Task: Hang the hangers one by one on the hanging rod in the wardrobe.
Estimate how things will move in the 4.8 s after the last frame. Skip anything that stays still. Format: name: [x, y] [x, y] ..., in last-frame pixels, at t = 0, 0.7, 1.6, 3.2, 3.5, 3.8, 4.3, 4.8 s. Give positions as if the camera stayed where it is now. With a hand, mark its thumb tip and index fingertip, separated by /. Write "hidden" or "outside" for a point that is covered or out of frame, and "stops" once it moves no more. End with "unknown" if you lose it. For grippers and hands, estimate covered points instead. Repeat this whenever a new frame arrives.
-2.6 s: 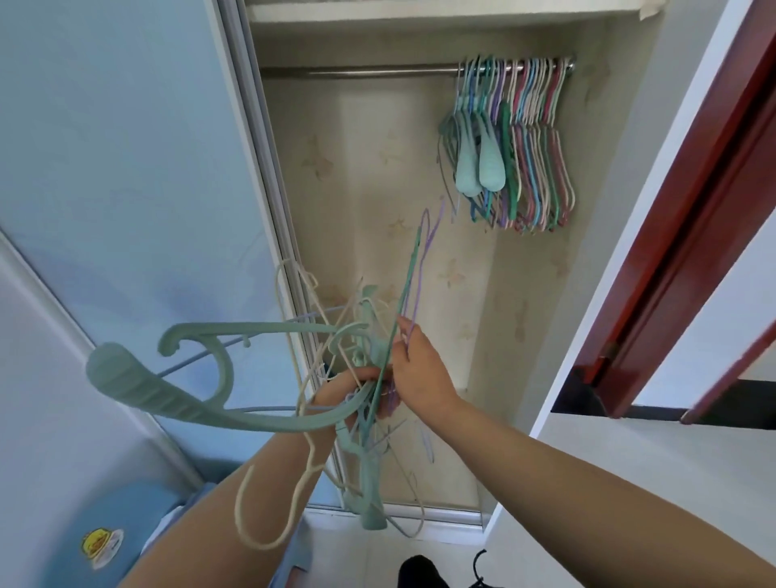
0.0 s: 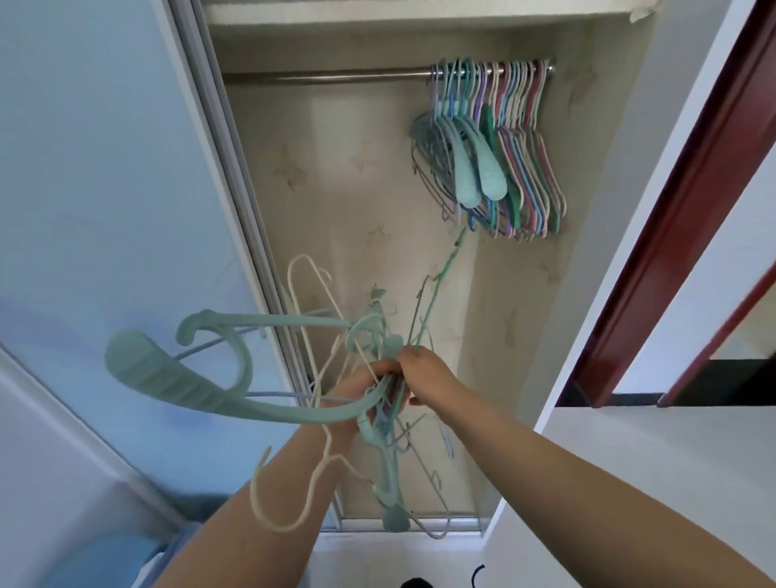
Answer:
bunch of assorted hangers: [358, 394] [356, 405] [352, 396] hidden [368, 354] [402, 410] [434, 464] [439, 470]
thin green hanger: [424, 327] [450, 308] [431, 288] [390, 152] [404, 157] [425, 179] stops
thin white wire hanger: hidden hidden hidden hidden hidden hidden [427, 411] [457, 404]
wide mint plastic hanger: [261, 376] [320, 443] [345, 449] hidden [410, 347] [460, 447] [528, 506] [535, 521]
thin cream hanger: [325, 406] [344, 405] [352, 402] hidden [372, 359] [397, 434] [465, 478] [488, 520]
light blue wire hanger: [267, 360] [283, 393] [300, 377] hidden [360, 279] [434, 356] [462, 390] [489, 423]
wide mint plastic hanger: [388, 443] [406, 417] [393, 403] hidden [352, 406] hidden hidden hidden
left hand: [392, 361]/[399, 368] [409, 359]/[402, 363] [397, 355]/[390, 361] unknown
right hand: [400, 348]/[393, 361] [458, 340]/[440, 353] [432, 343]/[412, 349] [414, 168]/[413, 185] [415, 200]/[426, 225] [442, 259]/[450, 262] [431, 450]/[432, 447] [486, 411]/[487, 411]

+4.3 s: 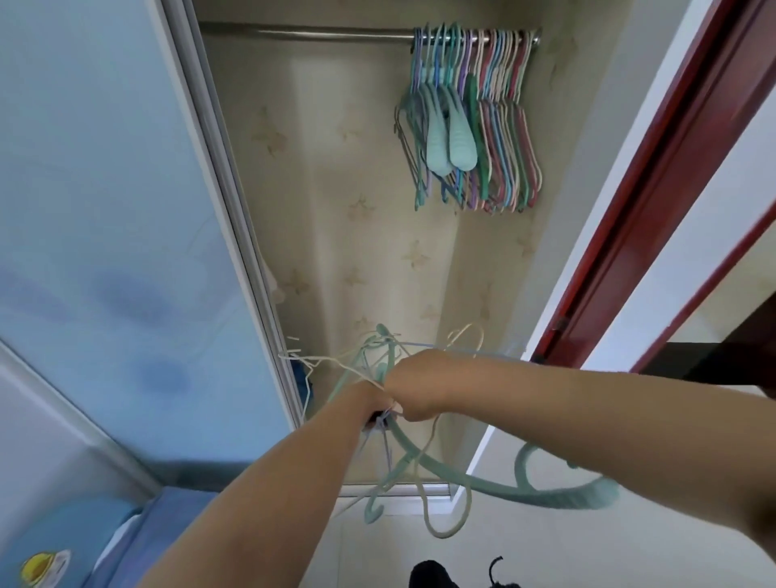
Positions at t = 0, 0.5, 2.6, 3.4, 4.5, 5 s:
bunch of assorted hangers: [406, 424] [410, 431] [275, 285] [297, 339] [278, 313] [271, 283]
thin white wire hanger: [400, 370] [428, 365] [374, 124] [398, 146] [398, 146] hidden
pale lilac wire hanger: hidden hidden [324, 267] [361, 274] [359, 213] [378, 128]
wide mint plastic hanger: [491, 461] [498, 475] [219, 309] [246, 386] [252, 348] [234, 328]
thin cream hanger: [434, 436] [454, 474] [257, 290] [278, 350] [265, 307] [264, 272]
light blue wire hanger: [435, 356] [459, 388] [213, 226] [185, 334] [208, 300] [193, 271]
wide mint plastic hanger: hidden hidden [280, 341] [343, 358] [305, 355] [305, 320]
left hand: [388, 411]/[385, 410] [389, 417]/[394, 422] [309, 250]/[314, 259] [335, 272]/[346, 265] [309, 256]/[307, 269] [317, 214]/[316, 228]
right hand: [402, 406]/[404, 404] [456, 372]/[457, 373] [391, 121]/[382, 124] [360, 323]/[356, 341] [378, 227]/[377, 218] [386, 137]/[389, 133]

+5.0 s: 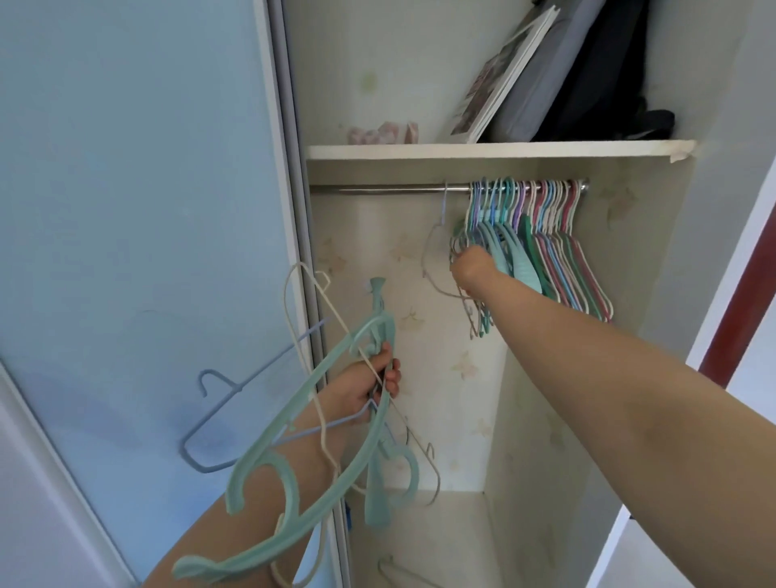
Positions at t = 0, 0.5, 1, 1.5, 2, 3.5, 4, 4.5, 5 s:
bunch of assorted hangers: [346, 418] [359, 434] [372, 454] [376, 467] [360, 434] [378, 402] hidden hidden hidden
pale lilac wire hanger: [444, 261] [465, 276] [465, 276] [465, 276] [465, 276] hidden hidden hidden hidden
wide mint plastic hanger: [309, 473] [321, 453] [320, 432] [387, 350] [431, 354] [469, 258] stops
thin cream hanger: [339, 406] [357, 435] [380, 442] [372, 469] [363, 442] [373, 409] [437, 391] [462, 339] [436, 259]
light blue wire hanger: [273, 406] [293, 407] [324, 394] [331, 406] [322, 396] [319, 367] [309, 422] [298, 410] [313, 347]
wide mint plastic hanger: [380, 461] [394, 496] [396, 541] [391, 526] [384, 500] [406, 448] [395, 478] [383, 480] [381, 433]
left hand: [392, 345]/[393, 360] [411, 376]/[417, 400] [455, 406]/[448, 439] [431, 443]/[428, 452] [405, 410]/[401, 426] [403, 361]/[410, 374] [410, 414]/[414, 416] [391, 412]/[401, 420] [396, 358]/[390, 363]
right hand: [457, 272]/[458, 267] [426, 394]/[399, 334] [446, 443]/[446, 353] [469, 424]/[474, 371] [449, 417]/[456, 423] [417, 467]/[432, 404] [470, 445]/[456, 469] [456, 381]/[460, 394] [432, 222]/[433, 277]

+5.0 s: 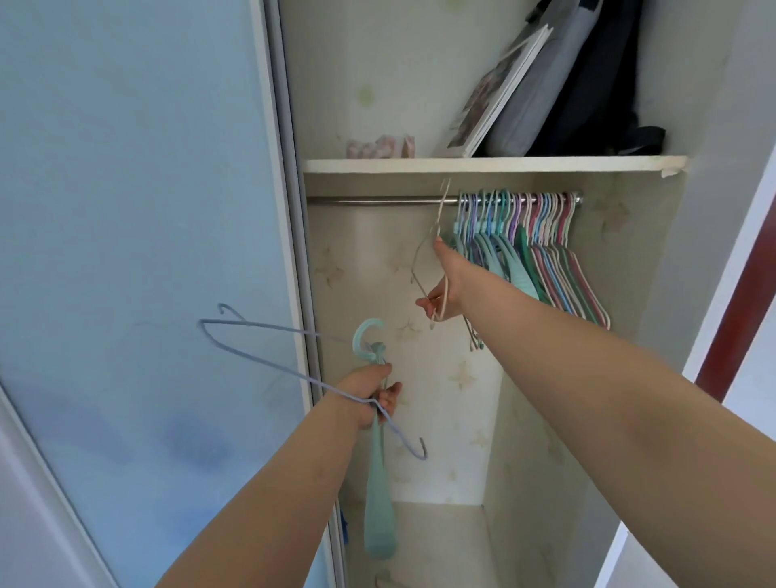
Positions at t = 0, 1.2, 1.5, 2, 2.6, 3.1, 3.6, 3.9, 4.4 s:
thin cream hanger: [433, 273] [452, 288] [452, 288] [452, 288] [452, 288] hidden hidden hidden hidden
light blue wire hanger: [309, 361] [327, 457] [401, 437] [448, 423] [411, 420] [432, 264] [439, 275] [438, 281] [438, 281]
wide mint plastic hanger: [377, 449] [401, 458] [373, 442] [371, 434] [339, 541] [345, 454] [366, 387] [398, 306] [405, 255]
left hand: [393, 371]/[387, 377] [391, 400]/[392, 403] [386, 399]/[373, 416] [392, 447]/[387, 459] [351, 502]/[358, 508] [356, 419]/[361, 428] [363, 346]/[367, 335] [403, 270]/[398, 251] [409, 236]/[411, 231]
right hand: [429, 236]/[430, 290] [433, 402]/[429, 455] [417, 470]/[407, 478] [483, 430]/[482, 443] [442, 435]/[438, 432] [447, 285]/[447, 267] [457, 308]/[454, 281] [456, 324]/[453, 293] [470, 308]/[469, 289]

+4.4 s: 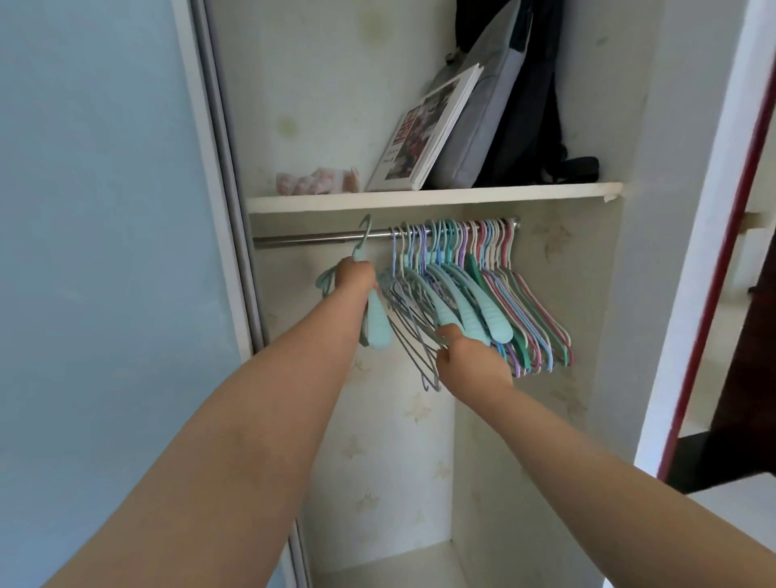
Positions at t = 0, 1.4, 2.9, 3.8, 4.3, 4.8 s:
left hand: [364, 273]/[364, 267] [378, 269]/[384, 263] outside outside outside outside
right hand: [447, 346]/[440, 324] [478, 374]/[462, 365] outside outside outside outside

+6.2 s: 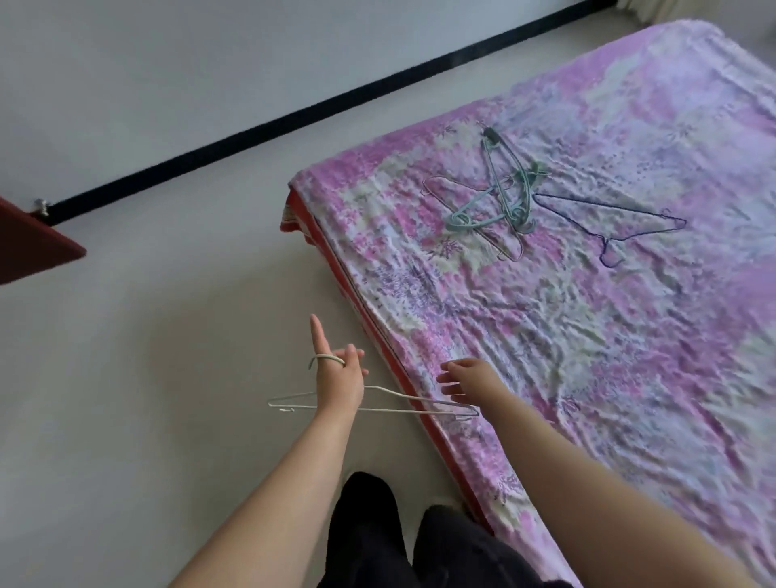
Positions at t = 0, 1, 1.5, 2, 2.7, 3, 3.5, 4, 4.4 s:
thin cream hanger: [373, 400] [478, 207] [475, 224] [470, 240] [467, 279] [444, 297] [387, 424] [324, 579] outside
dark blue wire hanger: [609, 222] [609, 222] [609, 222] [564, 273] [534, 229] [507, 205] [429, 210] [210, 258] outside
bunch of mint and pink hangers: [491, 200] [491, 200] [491, 200] [476, 205] [446, 221] [427, 240] [361, 272] [216, 375] outside
left hand: [347, 345]/[310, 316] [493, 169]/[478, 145] [490, 197]/[488, 204] [499, 201]/[480, 220] [458, 227]/[467, 233] [443, 241]/[454, 244] [370, 290]/[387, 297] [226, 415]/[242, 426] outside
right hand: [451, 366]/[442, 372] [527, 204]/[534, 213] [528, 197]/[558, 203] [485, 222]/[488, 229] [466, 204]/[471, 234] [451, 220]/[449, 247] [385, 286]/[374, 291] [264, 315]/[244, 312] outside

